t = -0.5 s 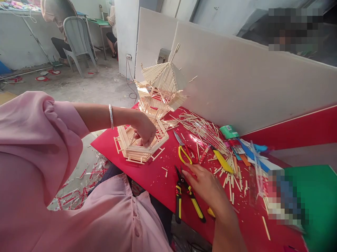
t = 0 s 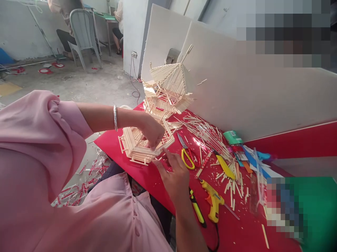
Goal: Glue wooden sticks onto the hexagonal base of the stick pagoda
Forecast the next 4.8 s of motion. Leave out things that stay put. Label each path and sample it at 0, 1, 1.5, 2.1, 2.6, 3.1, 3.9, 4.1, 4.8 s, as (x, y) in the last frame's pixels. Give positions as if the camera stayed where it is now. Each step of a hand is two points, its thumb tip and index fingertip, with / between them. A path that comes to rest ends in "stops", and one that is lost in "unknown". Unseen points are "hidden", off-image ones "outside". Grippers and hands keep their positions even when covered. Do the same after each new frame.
yellow hot glue gun: (213, 198) (213, 198) (213, 198) (213, 198) (215, 199) (225, 200) (189, 169) (190, 167) (188, 165)
left hand: (152, 148)/(148, 150) (152, 149)/(148, 149) (152, 148)/(147, 149) (161, 136)/(162, 139) (157, 144)/(152, 145) (114, 159)/(112, 159) (132, 164)/(136, 158) (134, 167)/(138, 160) (133, 168)/(139, 161)
right hand: (157, 160)/(162, 149) (155, 154)/(156, 148) (155, 154)/(157, 148) (154, 154)/(157, 147) (213, 203)/(214, 200) (217, 205)/(222, 206) (188, 173)/(195, 181) (191, 175)/(196, 178) (194, 174)/(197, 173)

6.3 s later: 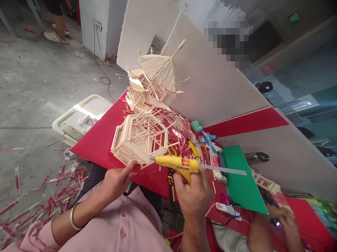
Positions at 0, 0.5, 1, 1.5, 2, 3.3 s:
yellow hot glue gun: (181, 165) (182, 166) (183, 157) (186, 155) (198, 156) (205, 179)
left hand: (133, 172)/(135, 162) (133, 172)/(135, 162) (132, 172)/(133, 161) (132, 171)/(132, 161) (133, 171)/(132, 161) (182, 237)/(178, 212)
right hand: (184, 169)/(184, 168) (183, 169)/(184, 170) (184, 164)/(184, 159) (188, 162)/(185, 157) (187, 160)/(192, 153) (200, 180)/(202, 176)

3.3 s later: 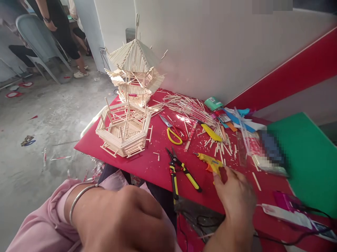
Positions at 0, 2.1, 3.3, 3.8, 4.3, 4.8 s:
long thin wooden stick: hidden hidden (120, 141) (112, 146) (110, 139) (111, 137)
left hand: (145, 222)/(150, 197) (120, 167)/(124, 169) (98, 144)/(102, 140) (94, 144)/(95, 147) (94, 143)/(97, 141) (91, 133)/(93, 135)
right hand: (213, 169)/(219, 164) (150, 121)/(155, 118) (141, 147)/(137, 143) (135, 149)/(129, 145) (126, 144)/(123, 140) (129, 141)/(130, 135)

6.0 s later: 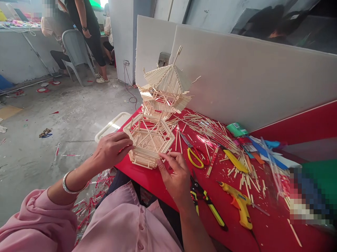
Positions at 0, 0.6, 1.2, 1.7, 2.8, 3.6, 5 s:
black and yellow snips: (202, 197) (202, 197) (202, 197) (202, 197) (202, 197) (202, 197) (225, 219)
long thin wooden stick: (147, 152) (146, 152) (146, 153) (146, 153) (146, 152) (147, 153) (206, 168)
left hand: (133, 145)/(132, 147) (132, 144)/(132, 147) (132, 145)/(130, 148) (133, 145)/(130, 148) (133, 144)/(130, 147) (133, 145)/(130, 148) (200, 175)/(192, 180)
right hand: (160, 160)/(158, 153) (160, 160)/(159, 153) (159, 161)/(158, 153) (159, 161)/(158, 153) (159, 161)/(159, 153) (159, 161)/(158, 153) (227, 246)/(207, 214)

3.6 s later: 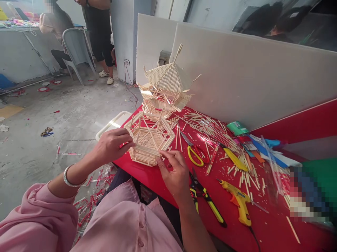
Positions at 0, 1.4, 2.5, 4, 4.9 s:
black and yellow snips: (201, 193) (221, 214) (203, 192) (204, 194) (208, 207)
long thin wooden stick: (147, 150) (203, 164) (203, 165) (199, 162) hidden
left hand: (133, 142)/(130, 145) (200, 171)/(191, 177) (197, 170)/(194, 176) (190, 169)/(188, 174) (198, 171)/(196, 164)
right hand: (159, 158)/(158, 151) (226, 240)/(206, 210) (203, 209)/(204, 180) (205, 211)/(201, 181) (228, 243)/(195, 217)

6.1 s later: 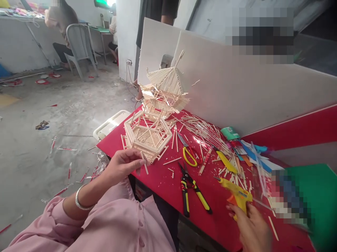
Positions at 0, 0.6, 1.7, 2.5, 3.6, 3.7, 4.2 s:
yellow hot glue gun: (238, 195) (201, 169) (236, 192) (225, 185) (249, 202) (244, 202) (219, 194)
short wooden stick piece: (145, 165) (130, 149) hidden hidden (204, 175) (201, 172) (168, 183)
left hand: (147, 161)/(146, 163) (131, 151)/(130, 153) (193, 175)/(188, 177) (196, 171)/(188, 171) (208, 177)/(198, 175) (206, 178)/(194, 175) (176, 180)/(169, 172)
right hand: (230, 201)/(233, 198) (182, 175)/(197, 178) (220, 191)/(226, 198) (216, 191)/(218, 185) (232, 202)/(225, 199) (229, 206)/(221, 200) (196, 196)/(205, 198)

